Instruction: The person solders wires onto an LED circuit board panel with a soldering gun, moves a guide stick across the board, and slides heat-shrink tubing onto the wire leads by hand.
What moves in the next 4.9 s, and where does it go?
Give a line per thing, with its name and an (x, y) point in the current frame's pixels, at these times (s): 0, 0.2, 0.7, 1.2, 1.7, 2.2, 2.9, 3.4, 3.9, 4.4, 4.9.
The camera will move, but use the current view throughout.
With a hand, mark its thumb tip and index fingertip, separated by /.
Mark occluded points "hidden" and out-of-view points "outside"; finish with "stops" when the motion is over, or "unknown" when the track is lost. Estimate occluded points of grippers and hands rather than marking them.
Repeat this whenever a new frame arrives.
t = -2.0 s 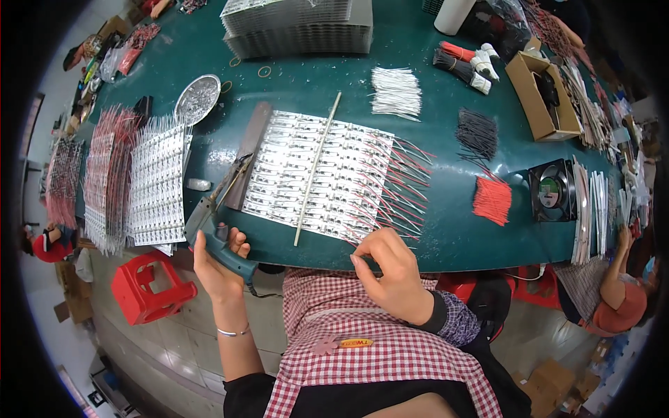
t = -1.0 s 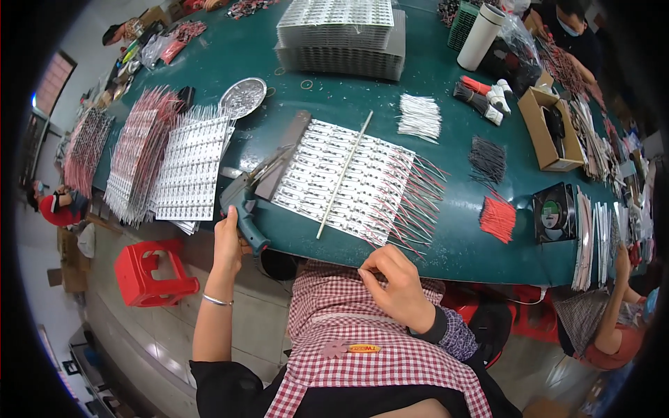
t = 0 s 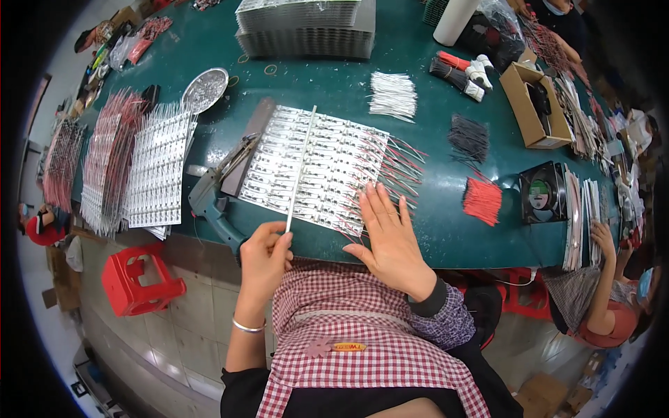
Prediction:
thin pale guide stick: (300, 169) (272, 211) (287, 275) (283, 280) (284, 280) (275, 276) (281, 280) (273, 271) (274, 267) (279, 259) (290, 230)
left hand: (288, 236)/(284, 231) (267, 286)/(265, 282) (280, 336)/(277, 331) (273, 340)/(273, 335) (275, 337)/(274, 332) (272, 334)/(273, 328) (276, 336)/(287, 333) (265, 325)/(273, 320) (268, 318)/(273, 313) (269, 311)/(268, 302) (278, 291)/(277, 282)

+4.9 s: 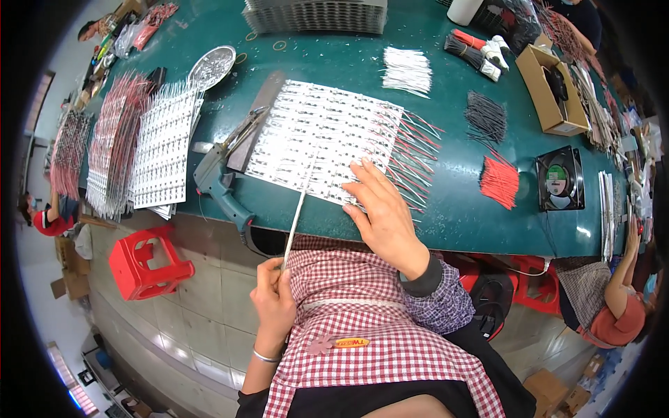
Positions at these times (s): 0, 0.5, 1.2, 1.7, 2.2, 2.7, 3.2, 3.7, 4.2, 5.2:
thin pale guide stick: (299, 207) (310, 164) (321, 140) (331, 140) (339, 143) (352, 144) (339, 141) (342, 141) (340, 137) (344, 135)
left hand: (285, 272)/(285, 263) (293, 235)/(289, 222) (304, 201)/(302, 192) (326, 205)/(311, 192) (316, 219)/(317, 191) (332, 222)/(330, 191) (314, 217)/(322, 171) (327, 213)/(331, 169) (321, 201)/(335, 158) (318, 210)/(336, 161)

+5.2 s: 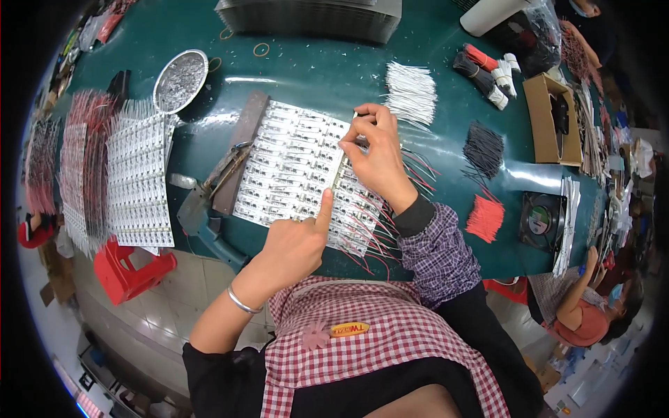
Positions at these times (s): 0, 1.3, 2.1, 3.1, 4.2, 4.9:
thin pale guide stick: (338, 173) (301, 176) stops
left hand: (309, 243)/(326, 193) (277, 216)/(263, 190) (213, 236)/(195, 219) (212, 222)/(188, 222) (218, 224)/(200, 233) (218, 223)/(199, 233)
right hand: (346, 145)/(351, 143) (329, 232)/(335, 172) (335, 246)/(336, 199) (337, 243)/(340, 201) (335, 259)/(334, 220) (336, 269)/(329, 233)

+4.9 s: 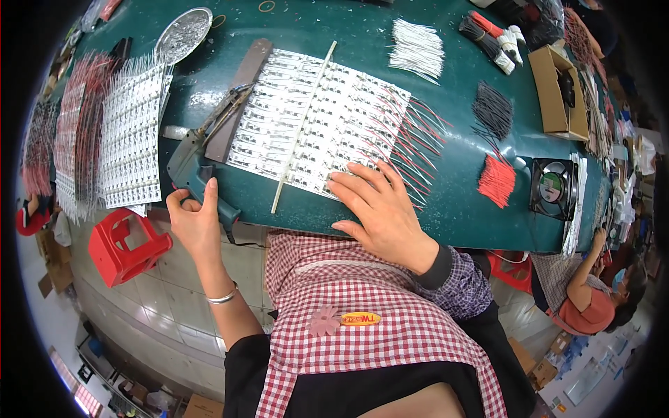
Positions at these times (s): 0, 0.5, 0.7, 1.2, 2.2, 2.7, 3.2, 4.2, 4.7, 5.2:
teal soldering gun: (185, 159) (185, 159) (185, 160) (164, 174) hidden (179, 85) (214, 81) (235, 76) (242, 94) (285, 110)
small bunch of short white wires: hidden hidden hidden hidden hidden hidden (412, 53) (379, 66) (360, 75) (360, 84)
left hand: (211, 180)/(190, 193) (210, 178)/(194, 192) (208, 180)/(194, 193) (163, 208)/(178, 179) unknown
right hand: (339, 228)/(332, 185) (340, 236)/(334, 192) (332, 248)/(325, 200) (432, 161)/(437, 149) (481, 115)/(489, 103) (422, 52)/(417, 46) (421, 56)/(418, 52) (390, 74)/(394, 70) (382, 89)/(371, 74) (385, 97)/(368, 78)

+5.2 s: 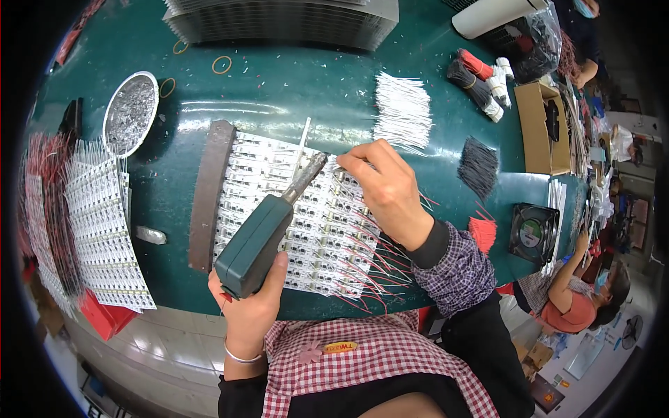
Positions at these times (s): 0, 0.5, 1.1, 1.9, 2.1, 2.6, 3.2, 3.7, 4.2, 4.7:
teal soldering gun: (263, 228) (265, 228) (270, 226) (255, 235) (258, 239) (263, 243) (257, 246) (252, 254) stops
small bunch of short white wires: (337, 164) (334, 164) (336, 162) (337, 168) (333, 173) (333, 177) (332, 177) (332, 185) (338, 177) (336, 171)
left hand: (279, 257)/(263, 238) (284, 255)/(269, 245) (289, 253)/(277, 245) (273, 264)/(259, 244) (274, 266)/(260, 249) (281, 273)/(265, 255) (280, 272)/(267, 263) (270, 279)/(255, 259) (271, 279)/(256, 262) (265, 277)/(251, 260)
right hand: (365, 175)/(346, 159) (357, 175)/(345, 162) (360, 175)/(345, 160) (357, 183)/(350, 167) (355, 188)/(346, 170) (355, 186)/(345, 172) (354, 186)/(344, 173) (356, 195)/(345, 179) (358, 187)/(347, 173) (346, 173)/(345, 168)

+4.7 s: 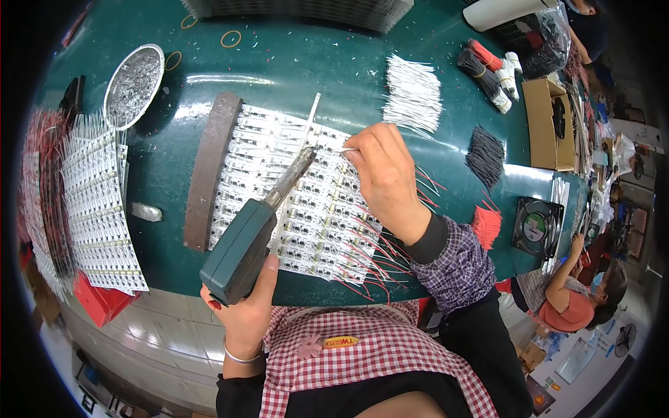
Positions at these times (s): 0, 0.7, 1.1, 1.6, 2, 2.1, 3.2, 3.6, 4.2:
teal soldering gun: (248, 234) (256, 236) (262, 237) (254, 241) (252, 246) (253, 246) (260, 251) (250, 255) (248, 261)
small bunch of short white wires: (344, 150) (338, 164) (337, 165) (338, 165) (336, 176) (336, 177) (333, 180) (334, 179) (331, 189)
left hand: (265, 259)/(250, 240) (272, 263)/(259, 247) (280, 264)/(266, 254) (277, 266)/(263, 257) (273, 270)/(259, 258) (273, 270)/(259, 258) (275, 275)/(263, 263) (272, 278)/(259, 269) (270, 282)/(257, 273)
right hand: (354, 153)/(354, 147) (361, 172)/(351, 160) (362, 174)/(349, 160) (360, 176)/(350, 161) (360, 187)/(348, 172) (360, 187)/(347, 173) (356, 191)/(346, 177) (357, 191)/(346, 177) (355, 202)/(344, 188)

